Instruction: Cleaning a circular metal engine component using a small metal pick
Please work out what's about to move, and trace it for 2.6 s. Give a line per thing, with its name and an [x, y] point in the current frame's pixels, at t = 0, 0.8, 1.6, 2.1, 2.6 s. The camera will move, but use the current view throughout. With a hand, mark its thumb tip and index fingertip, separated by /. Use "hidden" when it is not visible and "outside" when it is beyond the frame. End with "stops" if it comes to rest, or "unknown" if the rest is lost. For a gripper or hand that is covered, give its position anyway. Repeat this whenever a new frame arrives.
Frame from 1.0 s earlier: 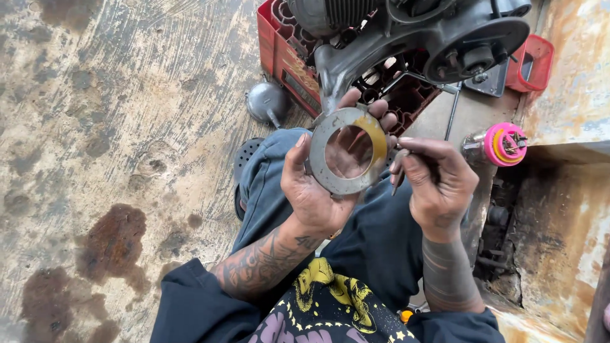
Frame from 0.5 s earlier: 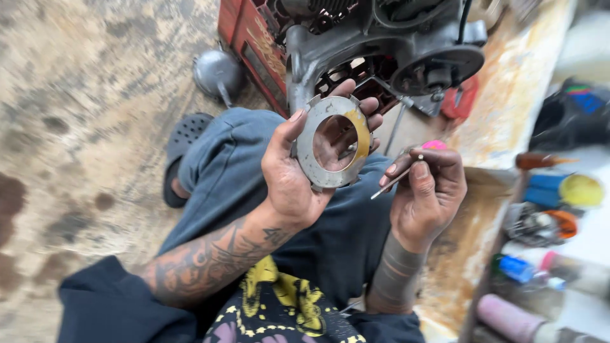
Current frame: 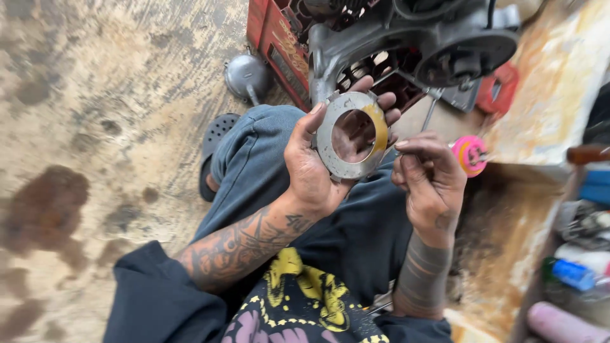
metal ring plate: [353, 135] [362, 146] [352, 151] [357, 148] [357, 151]
small metal pick: [394, 144] [382, 165] [379, 169] [383, 163] [392, 161]
left hand: [320, 104]/[369, 82] [335, 115]/[372, 98] [326, 126]/[365, 106] [326, 126]/[371, 100] [329, 126]/[367, 100]
right hand: [407, 154]/[404, 149] [386, 167]/[392, 162] [368, 178]/[382, 176] [383, 168]/[395, 167] [397, 165]/[412, 168]

